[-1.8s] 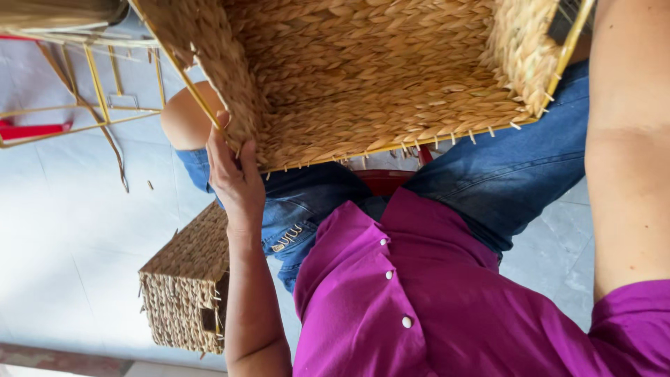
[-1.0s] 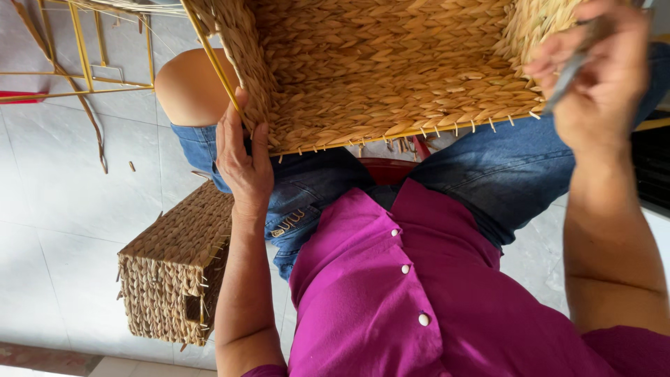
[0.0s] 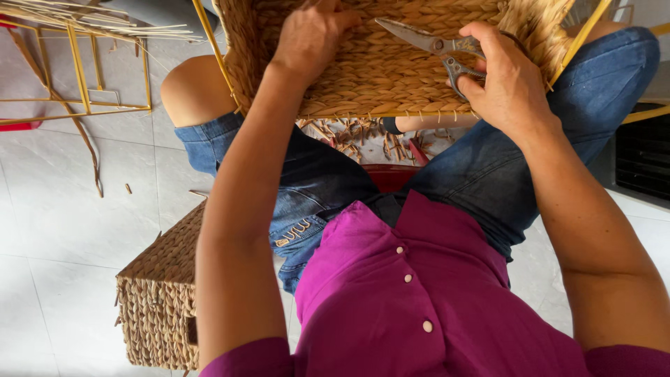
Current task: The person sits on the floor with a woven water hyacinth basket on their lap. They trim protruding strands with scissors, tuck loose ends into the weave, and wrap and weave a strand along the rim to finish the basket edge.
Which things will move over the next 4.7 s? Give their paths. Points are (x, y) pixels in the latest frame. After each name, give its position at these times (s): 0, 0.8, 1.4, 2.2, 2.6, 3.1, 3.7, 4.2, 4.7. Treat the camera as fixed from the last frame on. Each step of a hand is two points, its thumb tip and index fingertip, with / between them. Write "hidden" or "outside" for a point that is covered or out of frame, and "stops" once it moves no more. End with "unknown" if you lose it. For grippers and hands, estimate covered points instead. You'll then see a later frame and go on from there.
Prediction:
woven basket with yellow wire rim: (393, 47) (390, 55) (386, 56) (382, 57) (387, 63) (388, 65) (396, 65) (384, 47) (382, 37)
metal scissors: (440, 45) (381, 33) (396, 34) (386, 58) (356, 66) (347, 76) (366, 73) (359, 57) (377, 49)
left hand: (339, 22)/(357, 15) (326, 20)/(325, 12) unknown
right hand: (457, 81)/(467, 31) (408, 56)/(406, 15) (411, 71)/(421, 26) (402, 91)/(400, 49) (364, 92)/(363, 58) (353, 94)/(355, 72) (371, 103)/(380, 60) (366, 90)/(371, 53) (378, 78)/(386, 37)

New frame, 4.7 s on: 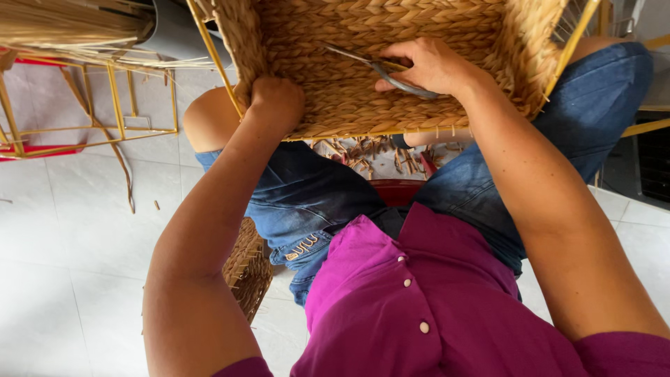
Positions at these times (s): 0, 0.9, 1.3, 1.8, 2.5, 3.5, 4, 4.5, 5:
woven basket with yellow wire rim: (382, 52) (358, 32) (356, 38) (357, 46) (351, 41) (339, 29) stops
metal scissors: (375, 64) (608, 21) outside (616, 33) (599, 26) (574, 49) (589, 34) (580, 27) (577, 21)
left hand: (293, 101)/(290, 102) (365, 109)/(358, 91) (364, 112)/(356, 89) (395, 135)/(391, 95) (400, 116)/(398, 83) outside outside outside unknown
right hand: (377, 91)/(383, 52) (585, 79)/(578, 22) (662, 75)/(633, 37) (608, 57)/(585, 30) (575, 52)/(569, 25) (593, 84)/(551, 65) (607, 63)/(559, 55) (574, 65)/(550, 50) (598, 58)/(564, 33)

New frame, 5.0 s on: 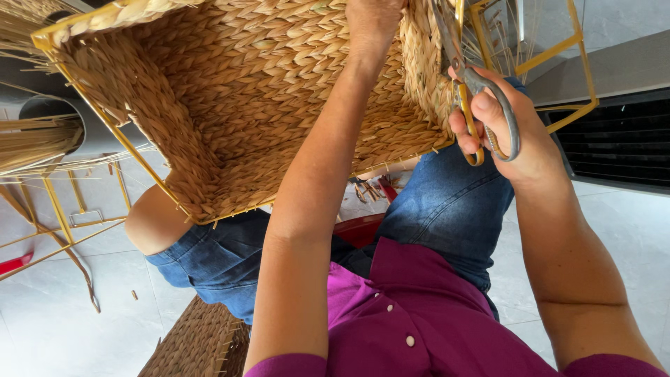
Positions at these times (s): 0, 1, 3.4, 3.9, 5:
metal scissors: (459, 66) (449, 65) (449, 41) (547, 80) (465, 157)
right hand: (481, 96)/(454, 73) (456, 77)/(451, 52) (450, 59)/(451, 20) (571, 102)/(538, 84) (476, 182)/(469, 157)

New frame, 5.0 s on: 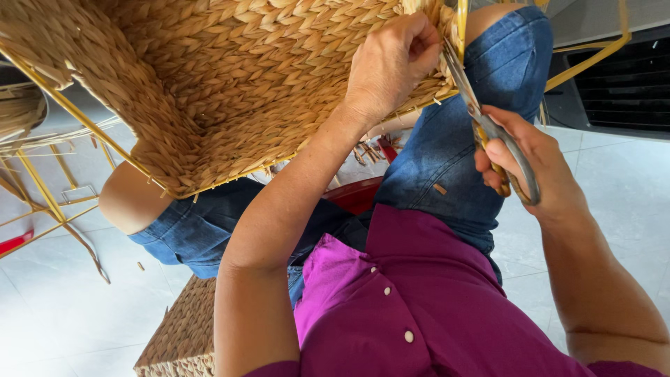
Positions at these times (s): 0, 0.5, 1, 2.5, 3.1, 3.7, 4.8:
woven basket with yellow wire rim: (251, 68) (255, 82) (268, 88) (282, 103) (282, 104) (289, 102) (300, 90)
metal scissors: (476, 113) (478, 112) (462, 130) (411, 140) (413, 138) (447, 139) (430, 137)
left hand: (435, 47)/(427, 46) (383, 80)/(362, 39) (363, 155)/(356, 125) (363, 104)/(363, 102) (365, 107)/(360, 108) (395, 154)/(375, 113) (346, 153)/(298, 107)
right hand: (489, 141)/(481, 112) (483, 146)/(481, 109) (466, 163)/(468, 122) (431, 172)/(414, 138) (433, 164)/(415, 132) (471, 170)/(448, 133) (454, 170)/(436, 130)

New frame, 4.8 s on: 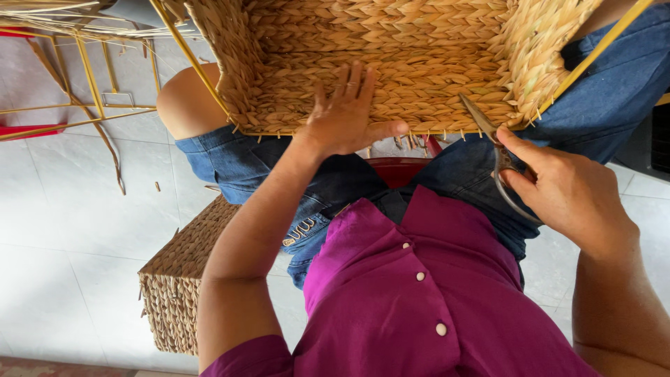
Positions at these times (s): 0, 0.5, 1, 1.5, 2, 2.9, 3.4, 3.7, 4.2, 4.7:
woven basket with yellow wire rim: (377, 50) (384, 41) (391, 29) (394, 28) outside outside outside outside outside outside
metal scissors: (495, 137) (496, 137) (496, 134) (497, 131) (562, 125) outside outside stops
left hand: (401, 130)/(364, 69) (459, 119)/(435, 61) (452, 100)/(428, 58) (330, 76)/(321, 41) (206, 36)/(189, 4) (197, 23)/(193, 12) (220, 42)/(214, 27) (223, 67)/(223, 51) (287, 137)/(288, 125) (366, 177)/(353, 137)
right hand: (506, 177)/(502, 132) (507, 171)/(504, 128) (506, 164)/(505, 123) (503, 162)/(507, 120) (536, 155)/(588, 114) (648, 78)/outside (575, 65)/(629, 26) (519, 26)/outside (462, 58)/(527, 14) (451, 80)/(514, 15)

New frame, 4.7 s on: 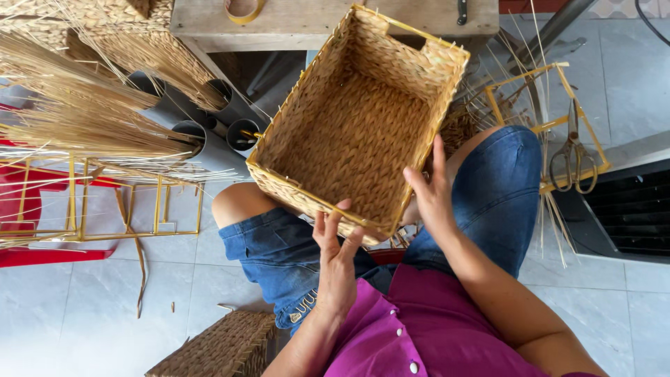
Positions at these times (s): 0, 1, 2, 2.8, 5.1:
woven basket with yellow wire rim: (356, 126) (385, 133) (370, 127) (354, 135) (354, 135)
left hand: (358, 232)/(347, 206) (362, 226)/(357, 206) (363, 219)/(366, 204) (285, 188)/(289, 184) (261, 209)/(262, 208)
right hand: (407, 172)/(435, 136) (451, 159)/(466, 127) (445, 137)/(436, 93) (444, 100)/(435, 82) outside

